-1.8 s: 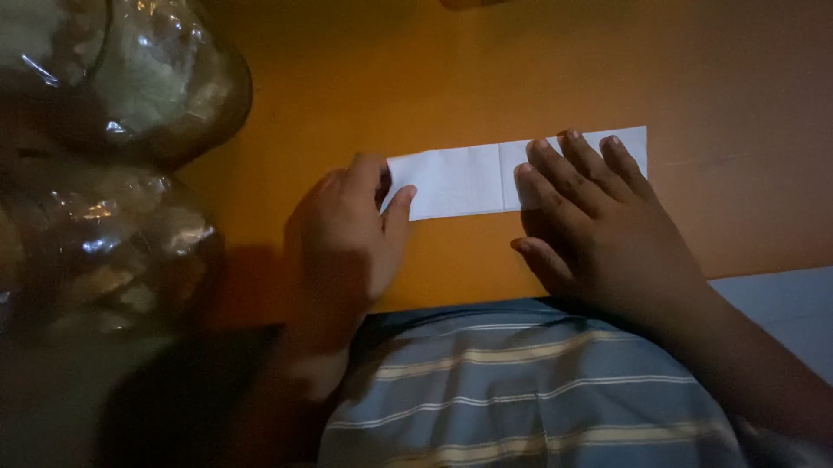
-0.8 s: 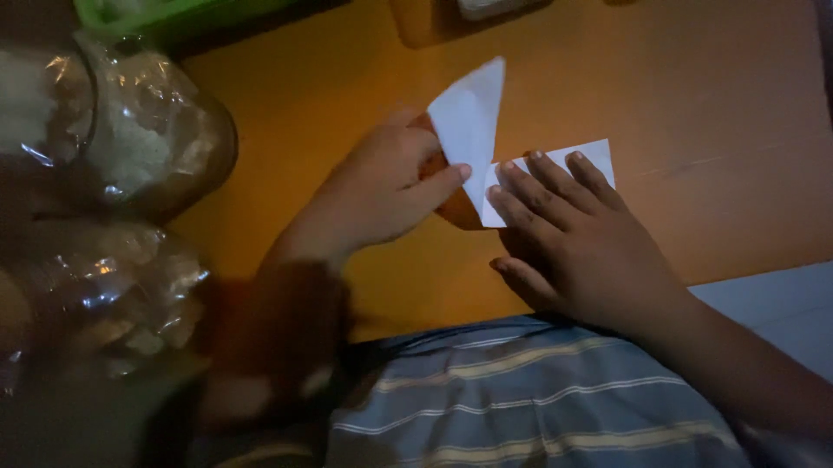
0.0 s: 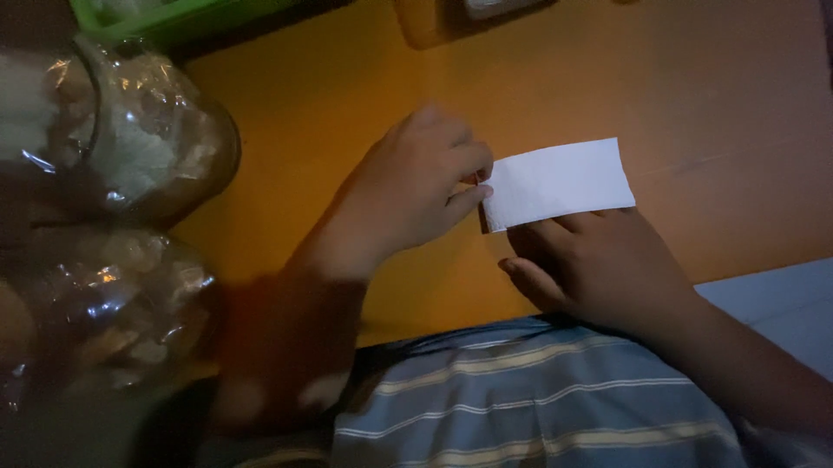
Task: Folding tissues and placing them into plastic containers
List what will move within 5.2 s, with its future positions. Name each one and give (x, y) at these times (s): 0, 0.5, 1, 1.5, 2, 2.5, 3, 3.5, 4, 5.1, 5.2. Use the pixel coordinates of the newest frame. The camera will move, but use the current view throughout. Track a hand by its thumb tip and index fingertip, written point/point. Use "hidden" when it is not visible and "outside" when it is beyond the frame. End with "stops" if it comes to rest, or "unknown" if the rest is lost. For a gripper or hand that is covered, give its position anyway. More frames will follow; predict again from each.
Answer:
white tissue: (556, 183) (556, 183) (548, 180) (546, 182) (545, 183) (534, 197) (500, 49) outside outside outside outside
left hand: (486, 191)/(480, 175) (486, 196)/(479, 180) (484, 191)/(481, 179) (459, 148)/(455, 150) (492, 175)/(471, 153) (488, 192)/(491, 183) (442, 29)/(441, 12) outside outside outside outside
right hand: (512, 264)/(527, 241) (557, 264)/(578, 197) (492, 266)/(479, 210) (493, 275)/(482, 221) (532, 248)/(529, 221) (580, 189)/(558, 156) (548, 129)/(581, 31) outside outside outside outside

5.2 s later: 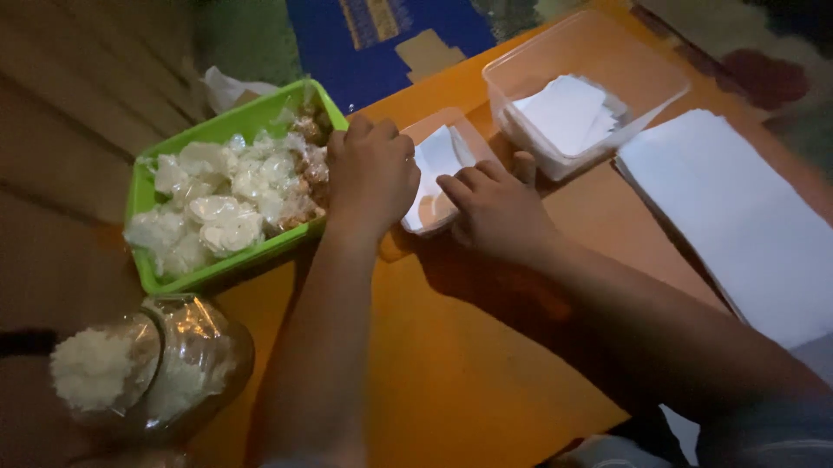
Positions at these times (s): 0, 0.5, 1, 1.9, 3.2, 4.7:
white tissue: (436, 170) (440, 171) (439, 191) stops
white tissue: (735, 224) (735, 224) (735, 224) (758, 213) (464, 375) (425, 359)
left hand: (407, 158)/(406, 158) (427, 190)/(425, 194) (508, 231)/(514, 222) (717, 265)/(726, 210) (367, 385)/(388, 359) (376, 364)/(362, 356)
right hand: (458, 217)/(445, 185) (451, 219)/(467, 203) (565, 259)/(556, 212) (772, 278)/(789, 256) (550, 317)/(526, 305) (480, 312)/(471, 274)

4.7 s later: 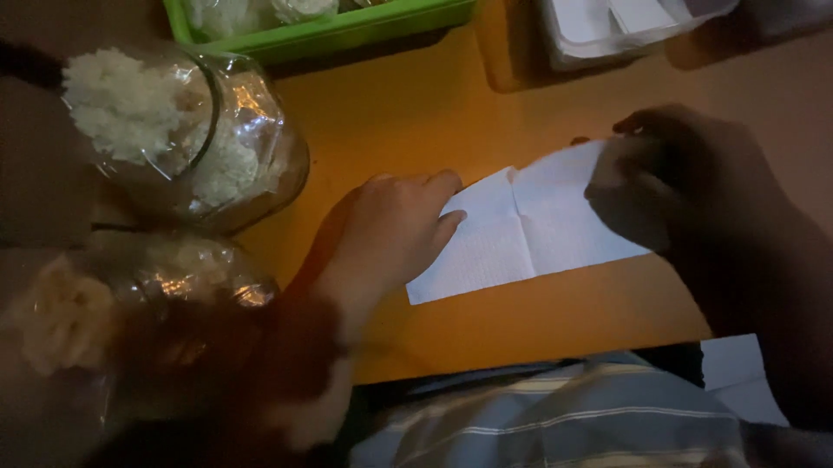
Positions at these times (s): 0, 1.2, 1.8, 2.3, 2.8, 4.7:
white tissue: (521, 224) (546, 158) (535, 218) (529, 229) (531, 214) (534, 209)
left hand: (456, 217)/(442, 203) (471, 188)/(469, 202) (469, 284)/(457, 276) (535, 283)/(512, 188) (532, 295)/(510, 188) (435, 342)/(430, 255)

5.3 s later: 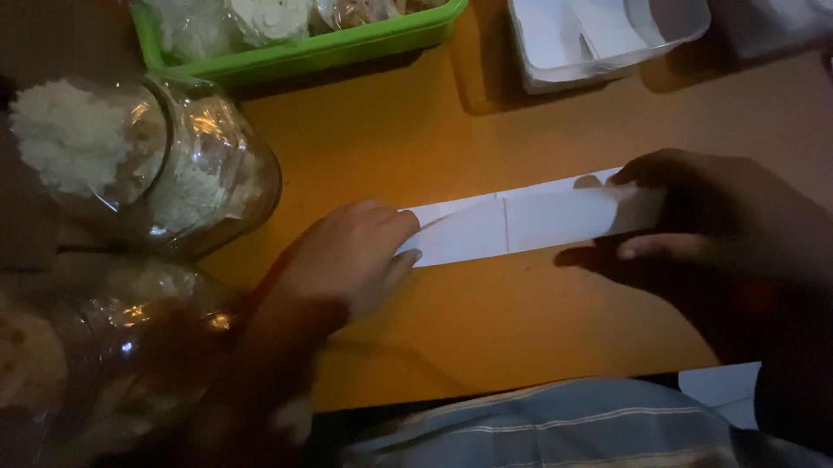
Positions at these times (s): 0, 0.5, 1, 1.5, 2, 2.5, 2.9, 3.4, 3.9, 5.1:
white tissue: (505, 224) (507, 223) (508, 214) (514, 221) (505, 222) (506, 220) (505, 223) (513, 216) (501, 220) (542, 232)
left hand: (415, 256)/(401, 245) (436, 258)/(416, 193) (526, 342)/(500, 229) (521, 345)/(475, 224) (498, 315)/(435, 208) (422, 249)/(402, 206) (418, 248)/(411, 241) (388, 244)/(407, 235) (385, 255)/(411, 251) (456, 246)/(453, 221)
right hand: (599, 254)/(622, 203) (643, 218)/(649, 139) (528, 332)/(510, 231) (567, 302)/(590, 192) (585, 261)/(687, 157) (598, 254)/(592, 174) (594, 254)/(594, 178) (638, 208)/(631, 188) (606, 254)/(566, 190) (545, 291)/(524, 264)

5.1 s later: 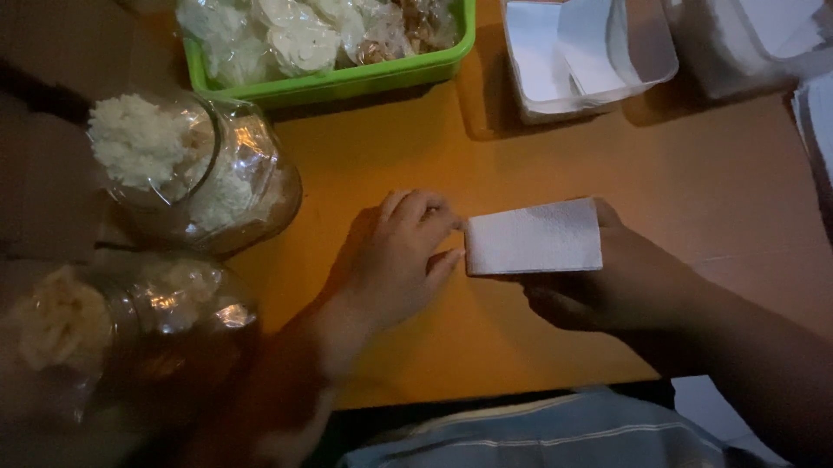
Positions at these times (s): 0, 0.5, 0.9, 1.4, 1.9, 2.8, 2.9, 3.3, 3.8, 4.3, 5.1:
white tissue: (534, 239) (531, 238) (534, 225) (531, 225) (534, 226) (525, 238) (530, 240) (536, 239) (533, 246) (585, 157) (607, 32)
left hand: (457, 251)/(454, 227) (466, 254)/(464, 236) (467, 250)/(465, 236) (467, 316)/(476, 236) (471, 305)/(476, 233) (500, 337)/(494, 236) (495, 337)/(494, 239) (493, 269)/(477, 213) (487, 254)/(482, 230) (528, 119)/(513, 113) outside
right hand: (538, 295)/(518, 269) (602, 222)/(618, 166) (500, 336)/(478, 255) (496, 341)/(472, 257) (492, 339)/(474, 257) (512, 307)/(518, 213) (517, 299)/(544, 201) (558, 259)/(572, 183) (542, 289)/(545, 245) (638, 187)/(641, 144) (622, 83)/(643, 49)

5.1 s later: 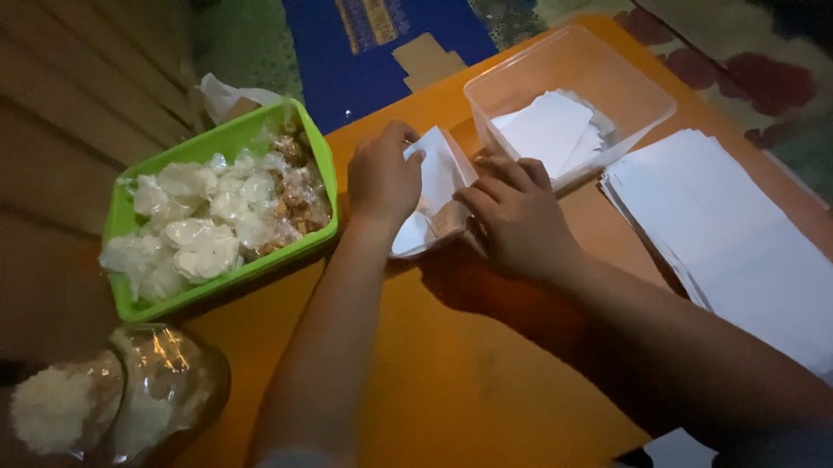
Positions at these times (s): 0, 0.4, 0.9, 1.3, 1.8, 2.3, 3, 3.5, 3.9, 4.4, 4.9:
white tissue: (729, 247) (729, 247) (729, 247) (729, 247) (729, 247) (729, 247) (753, 232) (628, 314) (456, 404) (397, 414) (401, 400)
left hand: (418, 152)/(414, 141) (411, 153)/(411, 142) (407, 160)/(409, 145) (428, 173)/(427, 167) (502, 178)/(513, 161) (683, 288)/(702, 241) (650, 266)/(705, 231) (505, 315)/(547, 293) (367, 418)/(375, 388) (336, 425)/(327, 397) (427, 443)/(400, 379)
right hand: (456, 222)/(460, 197) (457, 232)/(457, 204) (459, 238)/(455, 202) (461, 239)/(452, 203) (515, 232)/(522, 189) (751, 305)/(777, 243) (769, 315)/(781, 271) (750, 334)/(730, 306) (552, 358)/(526, 315) (484, 431)/(459, 343) (432, 455)/(401, 377)

